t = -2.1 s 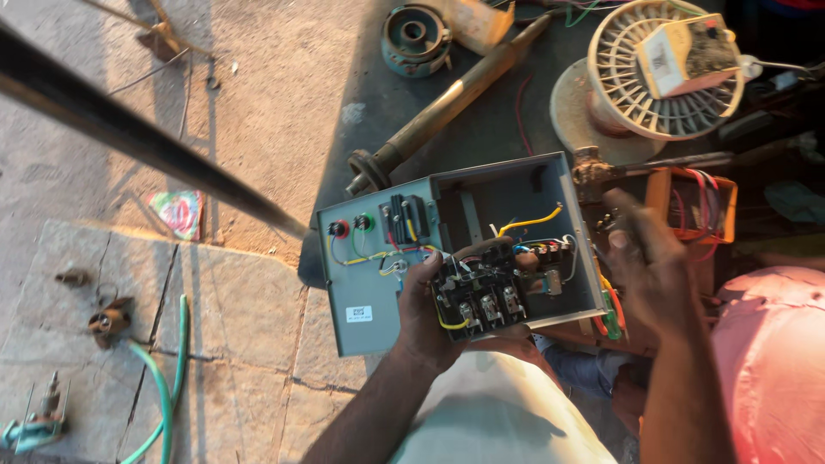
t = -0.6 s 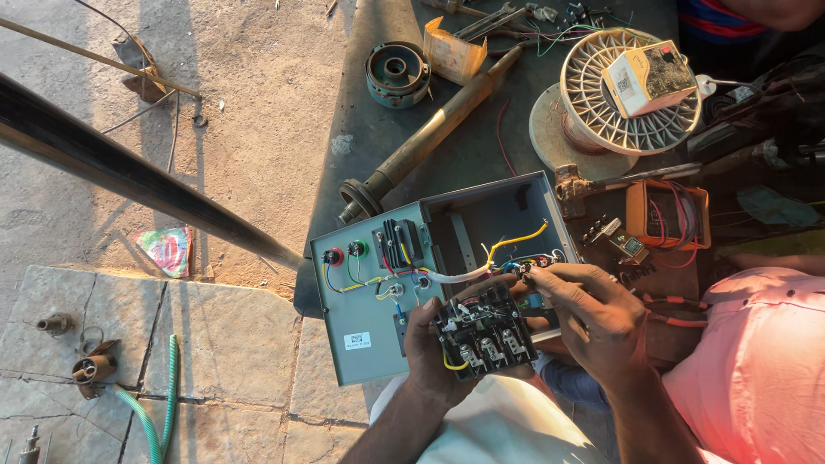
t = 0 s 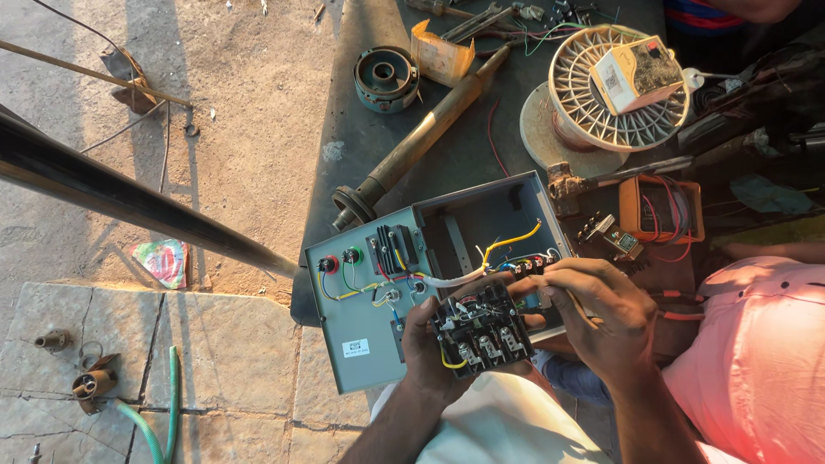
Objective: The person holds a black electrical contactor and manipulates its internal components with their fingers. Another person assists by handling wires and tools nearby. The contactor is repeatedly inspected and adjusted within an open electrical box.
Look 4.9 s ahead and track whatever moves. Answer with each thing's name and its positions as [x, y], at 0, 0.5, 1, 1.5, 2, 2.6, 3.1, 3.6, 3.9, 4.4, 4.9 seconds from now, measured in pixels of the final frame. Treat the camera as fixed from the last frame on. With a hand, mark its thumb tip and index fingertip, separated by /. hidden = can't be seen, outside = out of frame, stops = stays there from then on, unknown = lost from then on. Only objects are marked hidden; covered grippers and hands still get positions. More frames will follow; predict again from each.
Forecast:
right hand: [544, 282]/[551, 269] [534, 301]/[532, 282] [534, 301]/[535, 286] [537, 296]/[536, 282] [538, 294]/[533, 280] [535, 297]/[540, 274] [543, 304]/[548, 287] [551, 312]/[545, 293] [541, 319]/[534, 302] [536, 290]/[541, 279] [547, 294]/[543, 273]

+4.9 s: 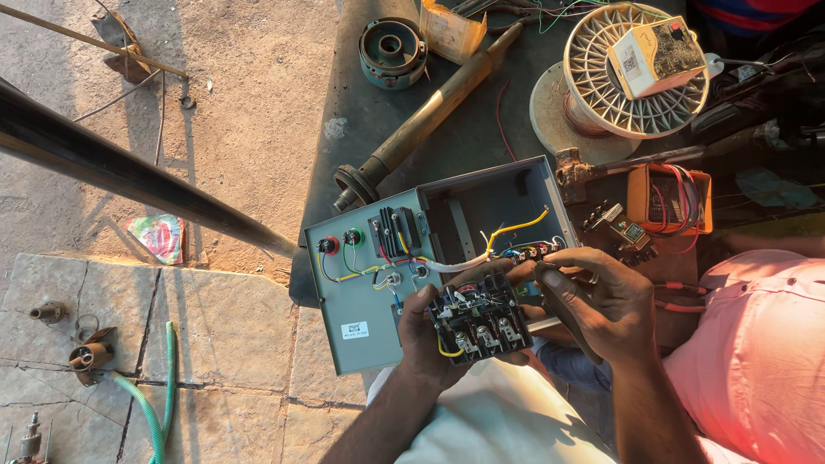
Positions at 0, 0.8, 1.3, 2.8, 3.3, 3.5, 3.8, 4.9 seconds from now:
black electrical contactor: [478, 320] [475, 308] [480, 315] [499, 323] [494, 330] [494, 331] [498, 334] [487, 330]
left hand: [423, 286]/[509, 258] [419, 275]/[505, 248] [427, 279]/[510, 255] [453, 272]/[534, 267] [443, 287]/[522, 274] [443, 287]/[523, 274] [446, 292]/[527, 276] [438, 285]/[513, 269]
right hand: [552, 280]/[550, 259] [535, 268]/[534, 249] [545, 274]/[550, 259] [577, 296]/[593, 281] [573, 301]/[583, 287] [573, 302]/[583, 287] [580, 302]/[587, 294] [569, 304]/[574, 288]

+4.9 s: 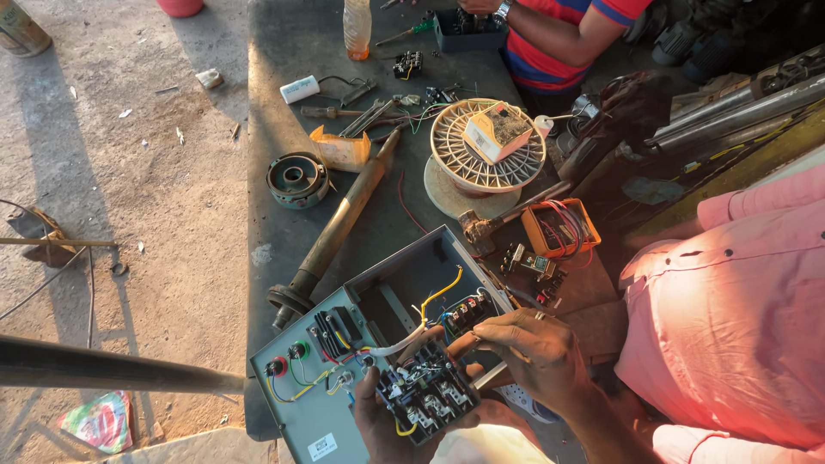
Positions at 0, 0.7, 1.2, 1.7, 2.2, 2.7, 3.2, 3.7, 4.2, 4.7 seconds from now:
black electrical contactor: [427, 393] [429, 390] [428, 378] [425, 368] [416, 375] [427, 381] [433, 385] [441, 389] [451, 377] [460, 367]
left hand: [368, 366]/[434, 329] [375, 365]/[437, 328] [375, 351]/[439, 322] [368, 346]/[436, 309] [351, 352]/[423, 312] [392, 384]/[429, 327] [414, 400]/[427, 331] [424, 402]/[430, 339] [430, 376]/[439, 322] [446, 370]/[441, 319]
right hand: [486, 344]/[480, 328] [484, 341]/[486, 329] [492, 335]/[488, 322] [491, 329]/[482, 314] [477, 342]/[463, 328] [468, 360]/[450, 353] [462, 373]/[451, 362] [464, 372]/[449, 358] [477, 361]/[457, 350] [481, 356]/[470, 344]

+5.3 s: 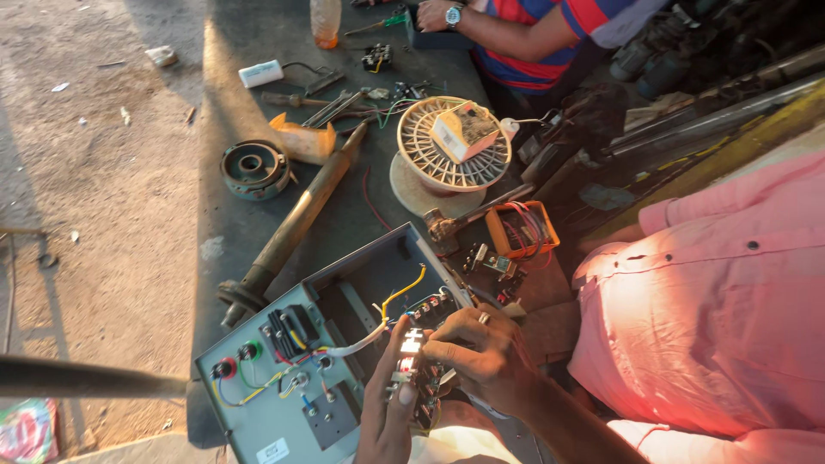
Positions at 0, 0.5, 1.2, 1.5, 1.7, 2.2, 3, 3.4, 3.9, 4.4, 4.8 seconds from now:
black electrical contactor: [418, 374] [412, 391] [399, 379] [400, 387] [395, 386] [399, 372] [386, 358] [385, 353] [390, 357] [398, 360] [403, 363]
left hand: [405, 382]/[401, 326] [401, 403]/[398, 334] [388, 395]/[387, 327] [384, 404]/[387, 331] [377, 402]/[389, 332] [386, 377]/[396, 318] [335, 339]/[393, 304] [352, 349]/[383, 301] [364, 359]/[379, 303] [371, 357]/[383, 308] [381, 356]/[389, 311]
right hand: [440, 366]/[428, 350] [444, 369]/[419, 359] [434, 359]/[411, 352] [422, 366]/[408, 353] [425, 367]/[408, 356] [428, 353]/[413, 341] [416, 335]/[404, 321] [418, 339]/[396, 325] [410, 339]/[399, 326] [411, 339]/[400, 331] [409, 347]/[404, 332]

